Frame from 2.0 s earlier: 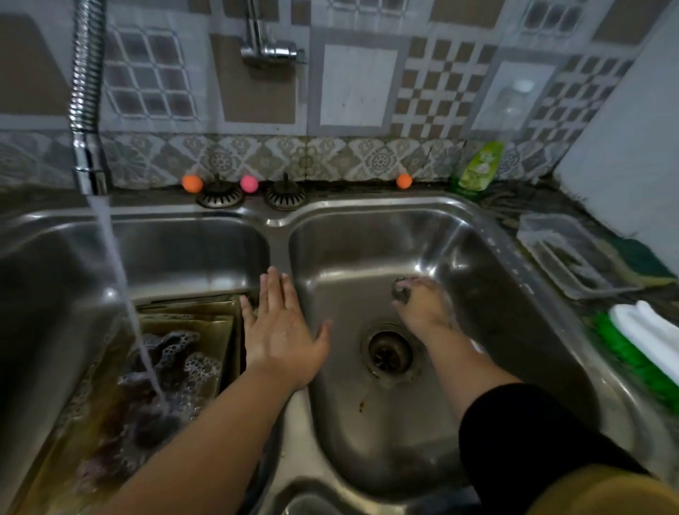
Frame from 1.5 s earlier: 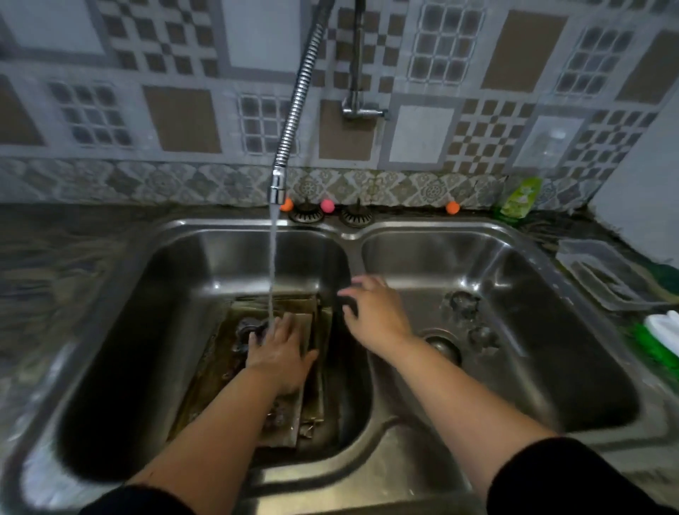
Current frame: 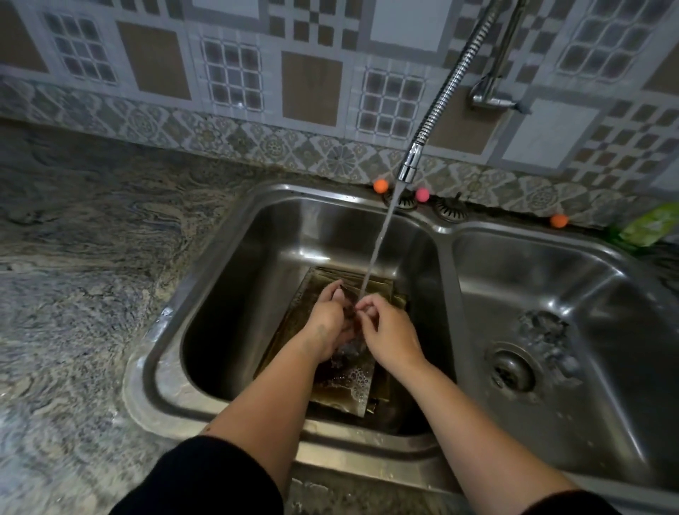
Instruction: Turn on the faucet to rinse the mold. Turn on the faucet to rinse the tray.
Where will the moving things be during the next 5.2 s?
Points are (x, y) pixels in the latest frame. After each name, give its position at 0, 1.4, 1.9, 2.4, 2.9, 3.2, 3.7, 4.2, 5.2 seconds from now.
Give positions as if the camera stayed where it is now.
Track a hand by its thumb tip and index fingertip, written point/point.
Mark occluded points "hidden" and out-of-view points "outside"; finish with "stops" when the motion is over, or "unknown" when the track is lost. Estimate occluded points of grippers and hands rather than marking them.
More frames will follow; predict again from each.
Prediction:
small metal mold: (351, 312) (553, 346) (558, 349) stops
stained metal baking tray: (334, 366) (334, 366) (334, 366) (334, 366) (334, 366) (323, 343) (328, 310) (352, 316) (349, 297)
left hand: (340, 293)/(348, 280) (490, 316)/(464, 280) (493, 318)/(464, 276) (482, 311)/(462, 280) (312, 323)/(306, 294) (293, 323)/(295, 287) (297, 287)/(296, 269) (302, 300)/(312, 284) (396, 272)/(397, 242)
right hand: (359, 312)/(355, 305) (549, 353)/(554, 343) (554, 351)/(569, 361) (525, 321)/(525, 315) (341, 345)/(349, 319) (316, 337)/(329, 309) (300, 296)/(300, 275) (370, 302)/(383, 283) (405, 214)/(431, 186)

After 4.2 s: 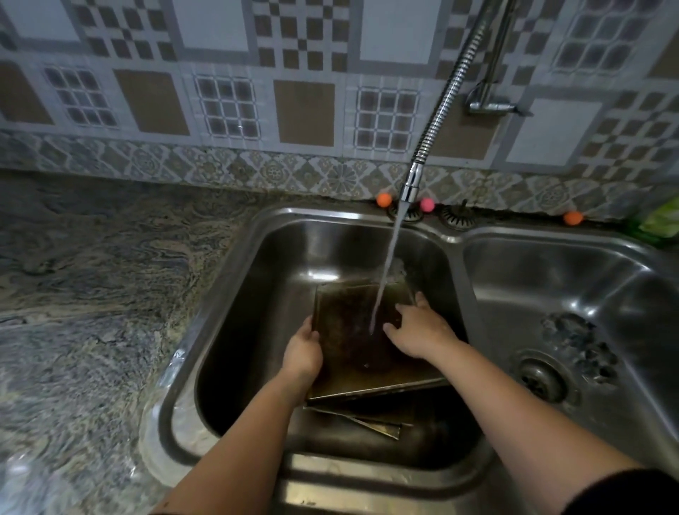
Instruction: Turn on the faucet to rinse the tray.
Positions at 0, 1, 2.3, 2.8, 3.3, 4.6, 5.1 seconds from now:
stained metal baking tray: (366, 340) (361, 325) (556, 160) (575, 337) (515, 361) (531, 365) (531, 365)
stained metal baking tray: (366, 416) (366, 416) (366, 416) (366, 416) (366, 416) (362, 353) (360, 350)
left hand: (314, 327)/(323, 308) (407, 294)/(406, 261) (470, 237)/(501, 161) (520, 329)/(493, 297) (520, 349)/(487, 300) (328, 349)/(310, 320) (326, 326)/(335, 312)
right hand: (384, 322)/(395, 301) (411, 232)/(435, 200) (595, 131)/(569, 136) (592, 332)/(620, 316) (521, 360)/(550, 336) (372, 364)/(385, 331) (367, 350)/(377, 326)

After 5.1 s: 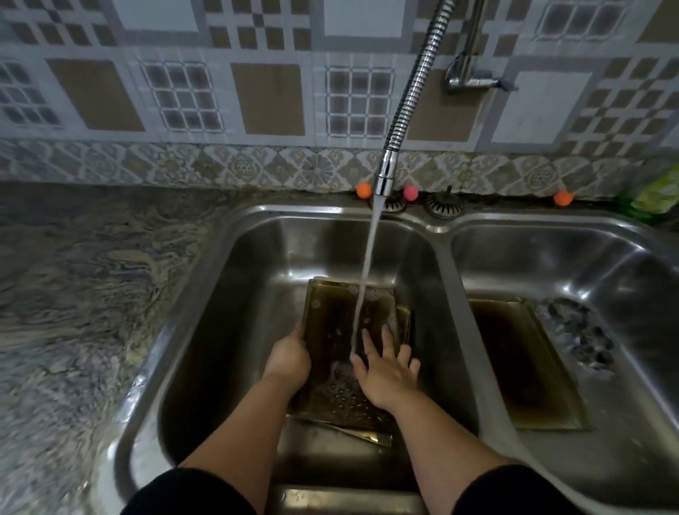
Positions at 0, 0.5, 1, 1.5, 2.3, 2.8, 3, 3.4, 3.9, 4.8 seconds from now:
stained metal baking tray: (345, 356) (334, 330) (347, 355) (341, 294) (372, 324) (399, 244) (427, 222) (571, 188) (557, 295) (520, 362)
left hand: (308, 332)/(317, 316) (303, 303)/(299, 272) (287, 329)/(290, 310) (321, 296)/(302, 257) (375, 244)/(370, 213) (381, 316)/(358, 272) (398, 303)/(391, 243) (473, 249)/(502, 187) (524, 310)/(503, 278) (514, 353)/(480, 302)
right hand: (354, 354)/(364, 326) (327, 336)/(338, 310) (335, 319)/(338, 293) (325, 245)/(354, 217) (429, 228)/(469, 193) (475, 181)/(537, 165) (504, 159)/(502, 161) (545, 223)/(566, 209) (574, 305)/(611, 286) (528, 363)/(568, 336)

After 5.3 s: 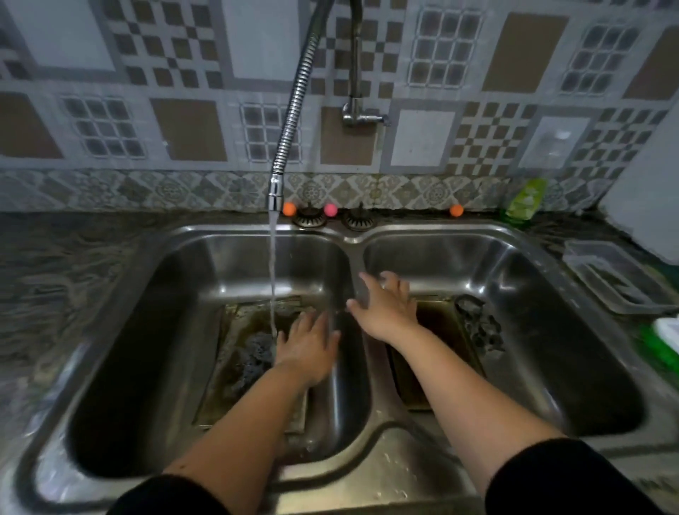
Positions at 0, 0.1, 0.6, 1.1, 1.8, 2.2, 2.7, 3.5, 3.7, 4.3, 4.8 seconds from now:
stained metal baking tray: (255, 366) (255, 366) (255, 366) (260, 357) (255, 324) (249, 336) (240, 267) (275, 309) (286, 285) (286, 209) (406, 249)
left hand: (337, 329)/(325, 306) (305, 343)/(292, 322) (242, 359)/(232, 340) (244, 352)/(243, 339) (225, 315)/(209, 292) (210, 311)/(193, 285) (252, 295)/(238, 250) (253, 249)/(243, 231) (251, 282)/(240, 265) (287, 277)/(284, 225) (380, 261)/(359, 221)
right hand: (349, 296)/(362, 269) (316, 313)/(323, 281) (279, 374)/(298, 343) (284, 354)/(314, 327) (282, 298)/(297, 266) (235, 296)/(233, 269) (229, 210)/(284, 196) (322, 219)/(335, 192) (354, 206)/(371, 184) (334, 168)/(337, 167) (428, 250)/(458, 225)

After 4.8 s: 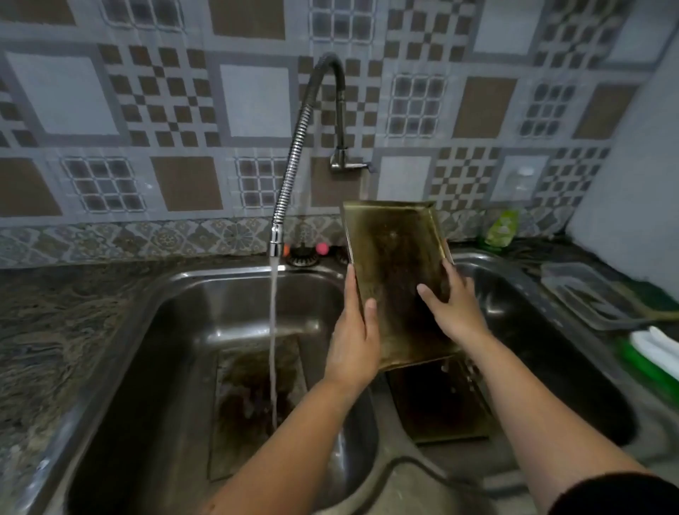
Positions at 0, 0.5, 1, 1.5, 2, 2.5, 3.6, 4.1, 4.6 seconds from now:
stained metal baking tray: (401, 285) (451, 374) (414, 374) stops
stained metal baking tray: (255, 404) (255, 404) (255, 404) (255, 404) (255, 404) (254, 399) (241, 378) (225, 344) (243, 375)
left hand: (377, 298)/(354, 261) (399, 360)/(367, 326) (398, 359)/(367, 325) (383, 353)/(368, 325) (252, 403)/(242, 381) (262, 400)/(243, 386) (203, 354)/(187, 325) (230, 344)/(204, 303) (285, 326)/(280, 295)
right hand: (419, 283)/(444, 257) (458, 375)/(487, 356) (417, 385)/(450, 357) (384, 328)/(399, 301) (277, 408)/(289, 377) (275, 395)/(288, 372) (276, 354)/(289, 323) (214, 279)/(249, 261) (297, 288)/(309, 259)

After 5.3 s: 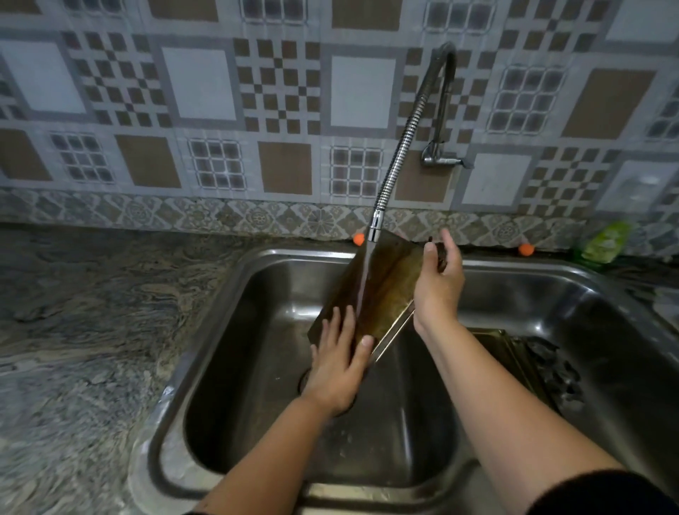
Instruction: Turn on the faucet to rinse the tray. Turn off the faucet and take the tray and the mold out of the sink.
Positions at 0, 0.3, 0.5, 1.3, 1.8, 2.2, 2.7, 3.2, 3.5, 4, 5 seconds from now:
stained metal baking tray: (377, 297) (362, 283) (355, 324) (422, 331) (553, 345) (512, 392) (496, 370) (496, 370) (496, 370) (496, 370) (511, 397)
chrome faucet handle: (467, 164) (467, 164) (467, 164) (467, 164) (467, 164) (467, 164) (467, 164) (467, 164) (468, 161) (466, 146) (480, 146)
left hand: (369, 336)/(351, 304) (339, 332)/(346, 288) (319, 335)/(328, 291) (378, 343)/(378, 322) (475, 367)/(444, 335) (477, 368)/(444, 329) (480, 370)/(445, 328) (421, 228)/(416, 196) (402, 176)/(395, 133) (403, 187)/(398, 150) (489, 335)/(478, 321)
right hand: (435, 244)/(446, 227) (376, 226)/(372, 233) (360, 292)/(363, 279) (447, 313)/(463, 286) (582, 328)/(591, 294) (542, 396)/(559, 372) (527, 400)/(541, 373) (468, 262)/(466, 245) (463, 181)/(466, 159) (466, 136)/(468, 136) (548, 334)/(543, 331)

